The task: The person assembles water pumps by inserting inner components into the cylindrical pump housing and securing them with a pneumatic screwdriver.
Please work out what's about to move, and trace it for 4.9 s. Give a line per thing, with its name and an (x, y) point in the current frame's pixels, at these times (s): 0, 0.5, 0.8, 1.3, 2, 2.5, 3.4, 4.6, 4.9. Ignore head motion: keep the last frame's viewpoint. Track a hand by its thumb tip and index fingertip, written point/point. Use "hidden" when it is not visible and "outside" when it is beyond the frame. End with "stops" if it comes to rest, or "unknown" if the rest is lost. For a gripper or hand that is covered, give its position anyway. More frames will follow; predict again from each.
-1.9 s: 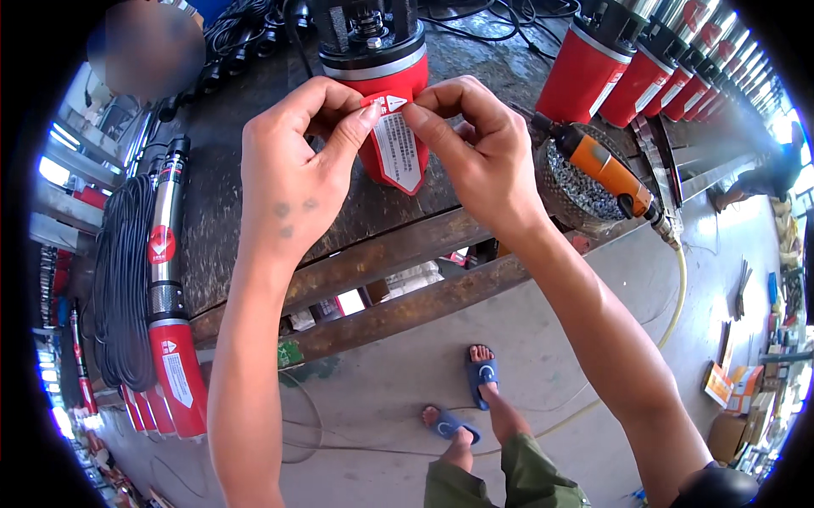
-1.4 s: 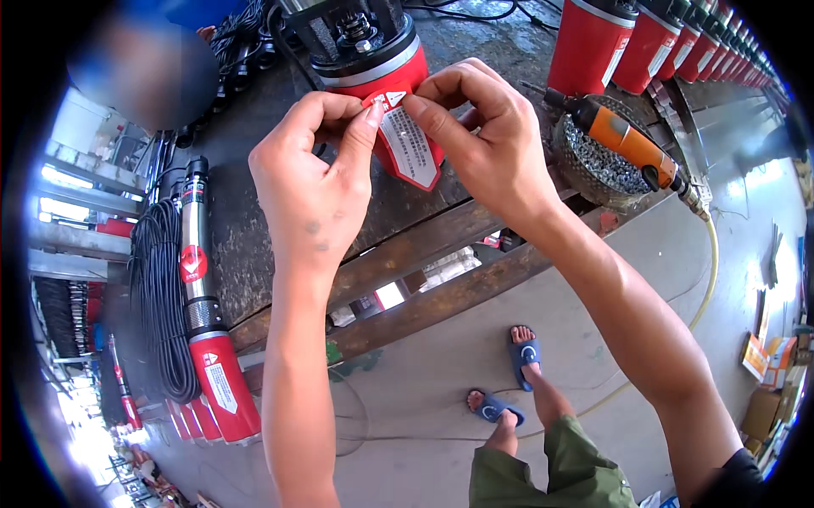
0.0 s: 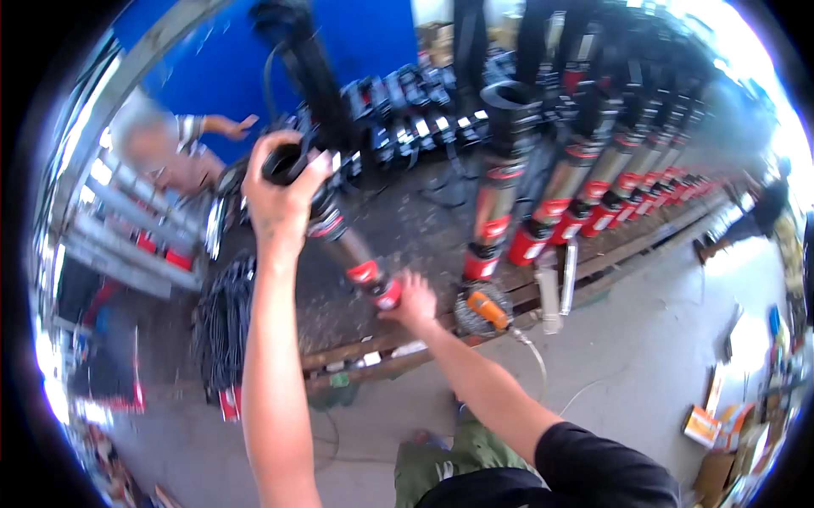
steel water pump with red base: (341, 241) (347, 246) (362, 244) (355, 248) (355, 245) (347, 241) (322, 236) (271, 347) (266, 333)
coiled black power cable: (305, 70) (305, 70) (305, 70) (305, 70) (305, 70) (305, 70) (305, 70) (336, 147) (344, 248)
red and white warning sticker: (387, 301) (409, 302) (418, 303) (407, 305) (409, 299) hidden hidden hidden hidden
left hand: (323, 159)/(304, 143) (297, 161)/(282, 142) (310, 161)/(292, 140) (317, 151)/(298, 134) (317, 155)/(291, 135) (334, 152)/(308, 136) (315, 145)/(327, 138) (270, 453)/(264, 440) (242, 430)/(241, 422)
right hand: (390, 310)/(409, 275) (417, 342)/(420, 335) (486, 323)/(488, 321) (504, 380)/(501, 379) (511, 395)/(508, 396) (483, 365)/(479, 365) (503, 395)/(499, 394) (379, 167)/(355, 137) (345, 280)/(358, 298)

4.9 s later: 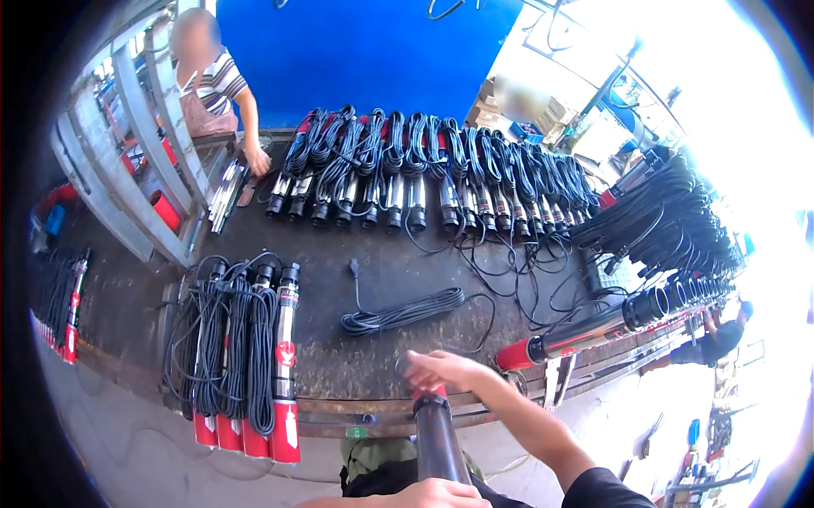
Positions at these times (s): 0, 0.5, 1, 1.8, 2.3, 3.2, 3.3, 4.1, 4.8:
steel water pump with red base: (438, 447) (414, 409) (405, 404) (352, 422) (408, 447) (534, 469) (525, 478) stops
coiled black power cable: (402, 312) (402, 312) (382, 296) (422, 318) stops
flat metal mesh strip: (549, 388) (549, 388) (549, 388) (549, 388) (549, 388) (545, 388) (544, 390) (472, 403) (462, 438)
left hand: outside outside outside (255, 495)/(239, 470) outside outside/(506, 507) (477, 467)/(465, 471) (467, 421)/(464, 414) (431, 460)/(447, 436)
right hand: (414, 353)/(412, 369) (507, 237)/(511, 198) (390, 311)/(397, 285) (421, 381)/(410, 376) (426, 361)/(398, 366) (546, 377)/(551, 379) (546, 376)/(551, 379) (477, 408)/(473, 409) (478, 439)/(467, 429)

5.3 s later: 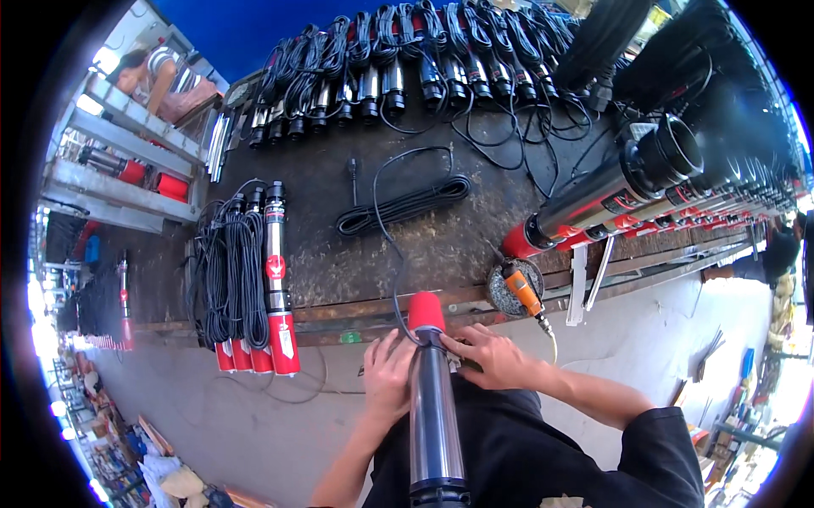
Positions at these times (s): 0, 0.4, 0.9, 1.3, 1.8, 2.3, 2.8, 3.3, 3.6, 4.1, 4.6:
steel water pump with red base: (432, 413) (420, 415) (349, 233) (401, 248) (402, 250) (403, 248) (402, 249) (416, 251) stops
flat metal mesh strip: (432, 343) (427, 344) (395, 284) (415, 290) (414, 289) (414, 288) (411, 285) (426, 279) stops
red and white warning sticker: hidden hidden hidden hidden hidden hidden (410, 332) (432, 328) (426, 329) stops
left hand: (421, 370)/(416, 341) (423, 367)/(413, 339) (387, 298)/(383, 292) (400, 273)/(400, 286) (407, 286)/(403, 288) (434, 305)/(408, 282) (419, 292)/(413, 286) (440, 284)/(415, 275) (437, 285)/(418, 277) (436, 287)/(426, 281) (435, 290)/(429, 279)
right hand: (465, 368)/(445, 337) (454, 342)/(419, 327) (398, 308)/(391, 269) (403, 285)/(418, 275) (412, 282)/(420, 281) (418, 281)/(423, 277) (420, 280)/(430, 282) (508, 301)/(508, 297) (510, 307)/(510, 305) (477, 294)/(479, 289) (443, 274)/(443, 272)

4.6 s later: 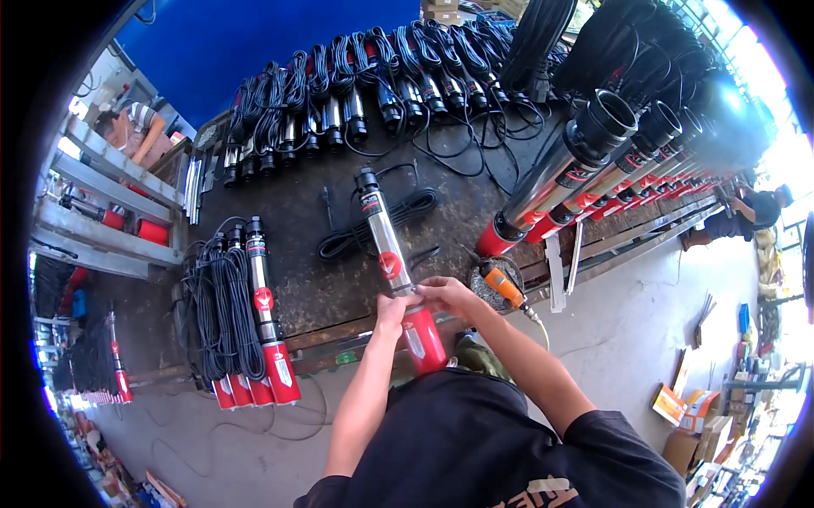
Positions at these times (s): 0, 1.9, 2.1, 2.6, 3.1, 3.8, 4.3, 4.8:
orange pneumatic screwdriver: (505, 288) (462, 270) (461, 270) (457, 275) (461, 273) (568, 324) (584, 321) (555, 309)
left hand: (419, 299)/(412, 290) (421, 298)/(410, 291) (421, 298)/(408, 289) (420, 298)/(405, 289) (418, 299)/(398, 290) (492, 291)/(492, 285) (491, 282)/(494, 284) (457, 285)/(464, 293)
right hand: (424, 282)/(424, 281) (437, 266)/(446, 257) (436, 268)/(445, 258) (431, 273)/(435, 262) (435, 273)/(439, 265) (542, 305)/(551, 297) (558, 303)/(570, 293) (522, 293)/(534, 282)

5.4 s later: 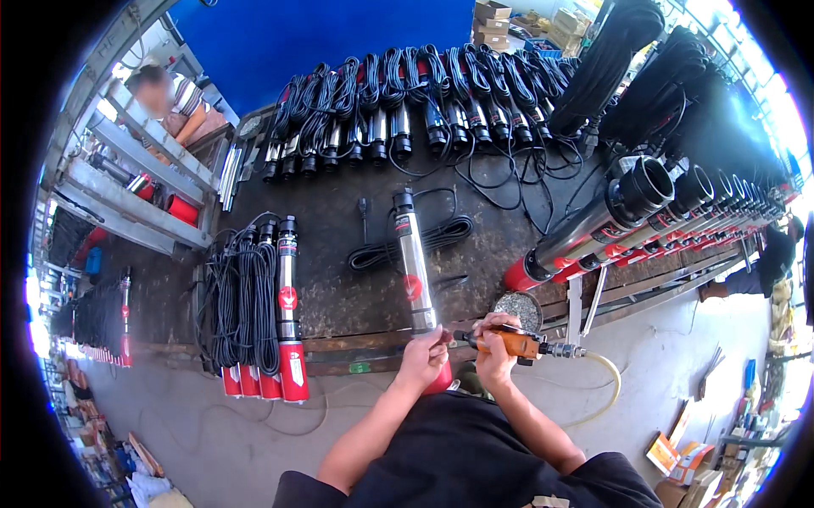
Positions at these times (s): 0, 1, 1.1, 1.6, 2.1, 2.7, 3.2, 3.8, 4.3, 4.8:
steel water pump with red base: (415, 284) (415, 284) (415, 284) (420, 286) (426, 304) stops
orange pneumatic screwdriver: (514, 344) (482, 326) (479, 321) (485, 314) (579, 370) (596, 361) (551, 320) (442, 231) (433, 210) (438, 203)
flat metal mesh strip: (425, 319) (425, 319) (425, 319) (428, 319) (435, 342) stops
left hand: (437, 328)/(445, 336) (411, 334)/(412, 323) (399, 333)/(400, 321) (430, 305)/(428, 311) (498, 327)/(490, 327) (522, 323)/(518, 325) (483, 287)/(488, 302) (419, 242)/(425, 248) (421, 242)/(426, 237) (392, 269)/(397, 264)
right hand: (485, 335)/(493, 323) (462, 319)/(466, 309) (459, 317)/(464, 308) (458, 309)/(461, 299) (557, 351)/(568, 344) (571, 341)/(583, 333) (528, 307)/(539, 295) (437, 238)/(441, 223) (431, 215)/(433, 205) (430, 211)/(433, 203)

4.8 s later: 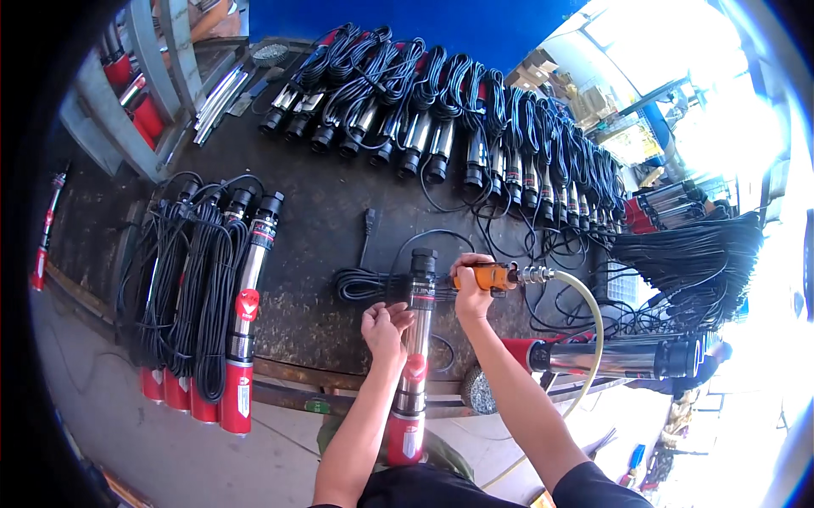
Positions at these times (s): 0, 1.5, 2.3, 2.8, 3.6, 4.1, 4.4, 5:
steel water pump with red base: (415, 356) (415, 356) (416, 349) (378, 357) (367, 351) (406, 378) (399, 372) (467, 401)
orange pneumatic screwdriver: (491, 277) (480, 279) (513, 333) (493, 392) (508, 398) stops
long shiny metal cable guard: (551, 382) (551, 382) (551, 382) (551, 382) (551, 382) (551, 382) (551, 382) (558, 408)
left hand: (382, 306)/(389, 303) (431, 285)/(441, 287) (430, 382)/(396, 359) (387, 389)/(353, 362) (371, 383)/(334, 350) (410, 396)/(376, 373) (404, 387)/(367, 367) (483, 442)/(479, 423)
right hand: (461, 268)/(467, 262) (461, 266)/(466, 258) (484, 299)/(491, 288) (502, 381)/(482, 379) (397, 397)/(400, 379) (393, 465)/(397, 442) (524, 398)/(525, 400) (539, 422)/(532, 421)

